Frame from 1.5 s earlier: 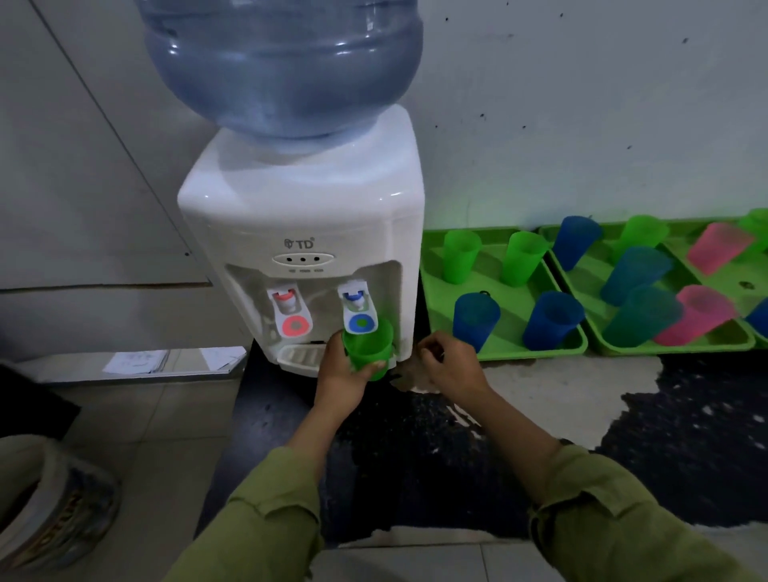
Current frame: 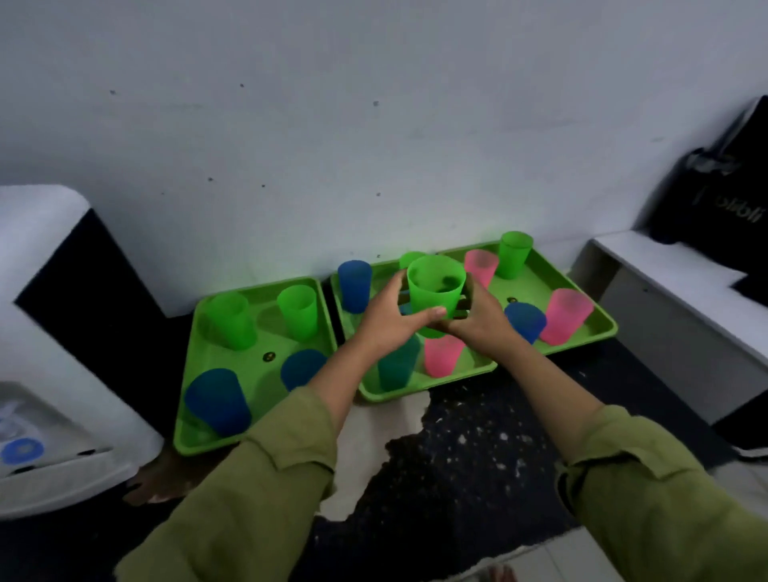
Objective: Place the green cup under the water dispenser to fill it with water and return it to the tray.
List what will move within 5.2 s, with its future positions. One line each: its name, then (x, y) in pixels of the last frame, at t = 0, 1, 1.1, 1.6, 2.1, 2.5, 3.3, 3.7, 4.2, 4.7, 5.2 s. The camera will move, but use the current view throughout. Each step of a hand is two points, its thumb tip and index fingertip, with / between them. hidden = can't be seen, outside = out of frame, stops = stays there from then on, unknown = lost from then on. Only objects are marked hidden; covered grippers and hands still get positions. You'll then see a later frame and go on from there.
green plastic cup: (436, 292) (524, 276) (522, 281) stops
green plastic cup: (514, 253) (514, 253) (514, 253) (514, 253) (514, 253) (512, 247) (456, 231) (325, 296) (148, 403) (56, 507) (35, 478)
left hand: (444, 311)/(420, 273) (493, 311)/(467, 293) (491, 316)/(467, 297) (485, 322)/(462, 297) (477, 313)/(465, 296) (476, 314)/(458, 296) (465, 263)/(429, 228) (345, 327)/(316, 290) (171, 424)/(122, 396) (72, 526)/(34, 497) (40, 510)/(16, 463)
right hand: (427, 321)/(444, 281) (535, 294)/(527, 261) (536, 297)/(525, 266) (543, 301)/(528, 279) (523, 255)/(532, 234) (510, 250)/(523, 233) (453, 239)/(461, 207) (322, 292)/(340, 260) (221, 360)/(233, 343) (83, 405)/(116, 355) (21, 405)/(56, 358)

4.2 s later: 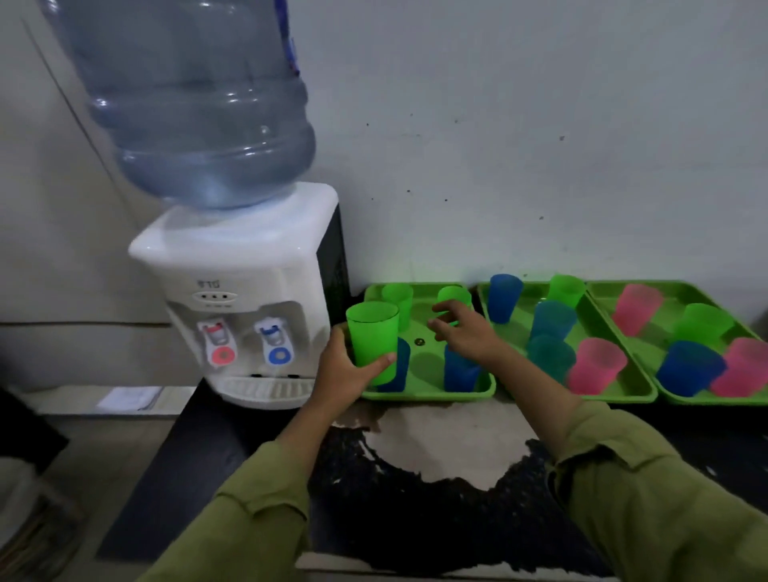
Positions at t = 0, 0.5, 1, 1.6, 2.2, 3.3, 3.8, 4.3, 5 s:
green plastic cup: (373, 340) (288, 398) (268, 374) (277, 365) (287, 370) stops
left hand: (394, 356)/(361, 329) (307, 413)/(286, 387) (288, 397)/(274, 363) (295, 389)/(283, 359) (262, 364)/(263, 348) (238, 340)/(251, 337) (219, 315)/(223, 308) (231, 276)/(229, 248) (235, 276)/(231, 247)
right hand: (427, 321)/(431, 312) (334, 330)/(351, 303) (298, 321)/(317, 296) (318, 370)/(334, 354) (271, 389)/(305, 369) (275, 389)/(308, 365) stops

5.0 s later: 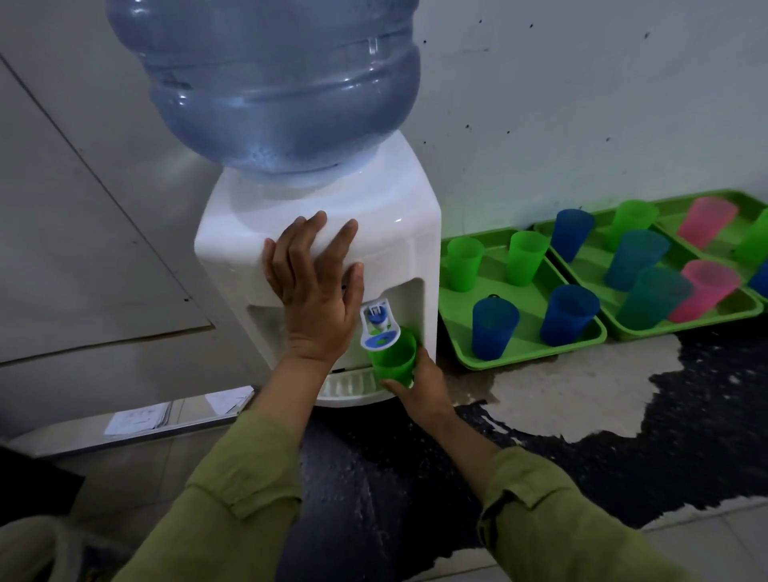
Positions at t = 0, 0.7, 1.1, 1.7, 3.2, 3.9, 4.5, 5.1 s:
green plastic cup: (394, 358) (394, 358) (394, 359) (398, 360) (565, 349) (749, 192) (766, 157) (728, 199)
blue and white tap lever: (380, 338) (380, 338) (385, 336) (391, 354) (389, 342) stops
left hand: (353, 258)/(348, 221) (355, 268)/(347, 228) (367, 324)/(357, 342) (374, 344)/(372, 351) (543, 372)/(539, 370) (710, 218)/(696, 225) (735, 230)/(710, 220) (708, 245)/(681, 232)
right hand: (381, 382)/(407, 348) (382, 382)/(406, 348) (382, 383)/(405, 347) (384, 384)/(404, 349) (577, 381)/(589, 342) (750, 206)/outside outside (742, 205)/(748, 186)

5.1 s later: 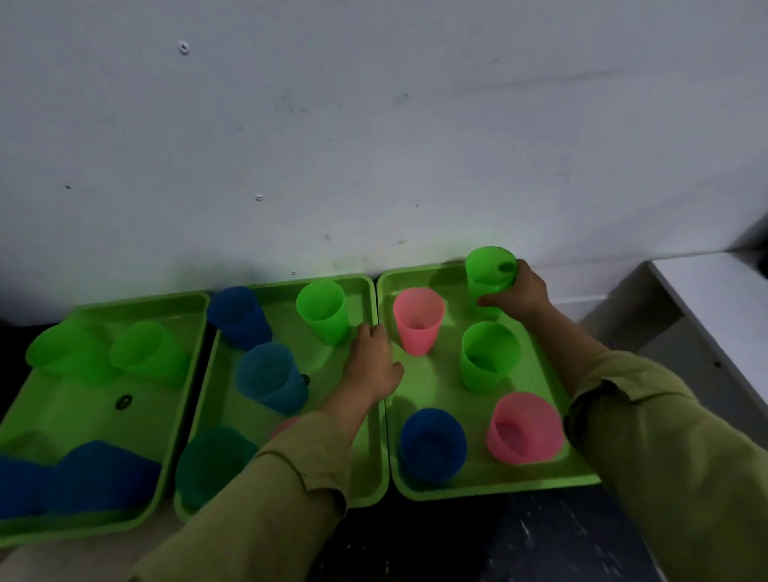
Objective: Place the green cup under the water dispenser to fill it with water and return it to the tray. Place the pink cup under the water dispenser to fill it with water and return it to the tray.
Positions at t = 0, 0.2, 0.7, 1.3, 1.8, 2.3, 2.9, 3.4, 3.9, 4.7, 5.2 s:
pink plastic cup: (419, 319) (419, 319) (419, 319) (407, 318) (264, 373) outside outside outside outside outside outside
left hand: (400, 363)/(384, 333) (399, 362)/(384, 335) (422, 350)/(383, 301) (426, 328)/(384, 289) (256, 411)/(210, 339) outside outside outside outside outside outside
right hand: (478, 301)/(507, 268) (477, 308)/(506, 268) (479, 297)/(515, 265) (455, 313)/(479, 265) (246, 435)/(268, 358) outside/(3, 521) outside outside outside outside outside

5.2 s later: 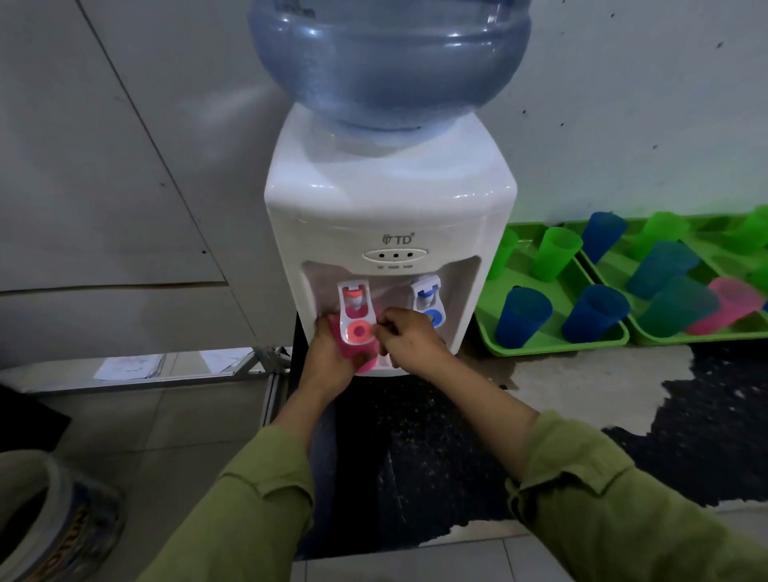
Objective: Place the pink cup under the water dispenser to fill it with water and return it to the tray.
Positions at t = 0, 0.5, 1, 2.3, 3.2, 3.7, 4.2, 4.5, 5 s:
pink plastic cup: (356, 340) (357, 340) (358, 337) (359, 337) (358, 337) (358, 339) (358, 340) (358, 340) (368, 366)
red and white tap lever: (358, 329) (361, 316) (359, 304) (359, 304) (359, 304) (363, 317) (358, 322) stops
left hand: (378, 353)/(345, 321) (375, 354)/(341, 321) (372, 359)/(346, 317) (371, 355)/(340, 313) (365, 359)/(348, 323) (363, 365)/(338, 325) (371, 353)/(340, 323) (373, 356)/(343, 325) (389, 383)/(344, 357)
right hand: (375, 324)/(381, 337) (382, 309)/(379, 325) (426, 294)/(424, 310) (462, 284)/(479, 279) (414, 289)/(413, 301) (379, 306)/(390, 328) (369, 317)/(376, 328) (385, 322)/(388, 330) (455, 350)/(454, 355)

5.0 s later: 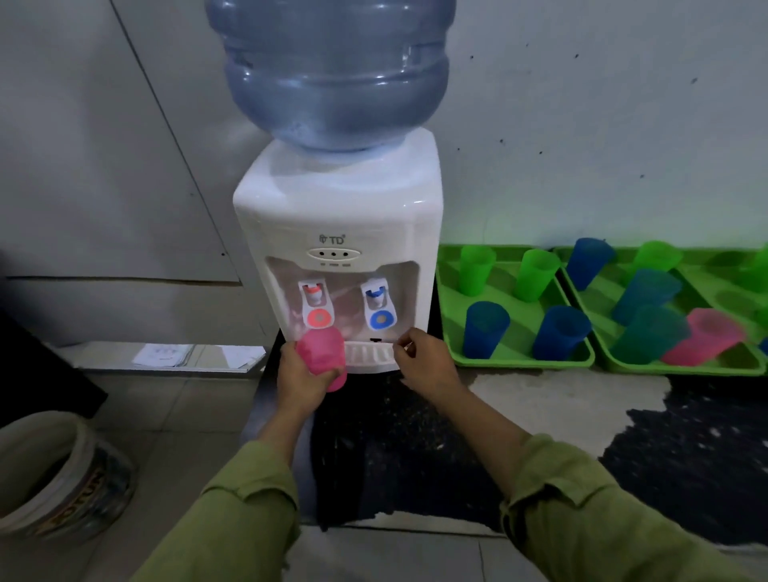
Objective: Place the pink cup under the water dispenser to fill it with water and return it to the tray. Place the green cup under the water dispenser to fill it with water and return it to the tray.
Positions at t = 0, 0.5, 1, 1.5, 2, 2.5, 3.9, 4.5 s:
pink plastic cup: (323, 356) (439, 377) (602, 286) (733, 228) (750, 242) (722, 261) stops
left hand: (339, 374)/(304, 347) (465, 396)/(424, 355) (631, 304)/(602, 261) (747, 241)/(708, 210) (746, 280)/(716, 259) (727, 300)/(699, 293) (688, 254)/(663, 230) (690, 257)/(650, 234)
right hand: (396, 348)/(396, 353) (487, 400)/(487, 362) (611, 316)/(618, 269) (731, 242)/(757, 212) (758, 250)/outside (725, 264)/(740, 249) (701, 283)/(694, 277) (701, 287)/(694, 270)

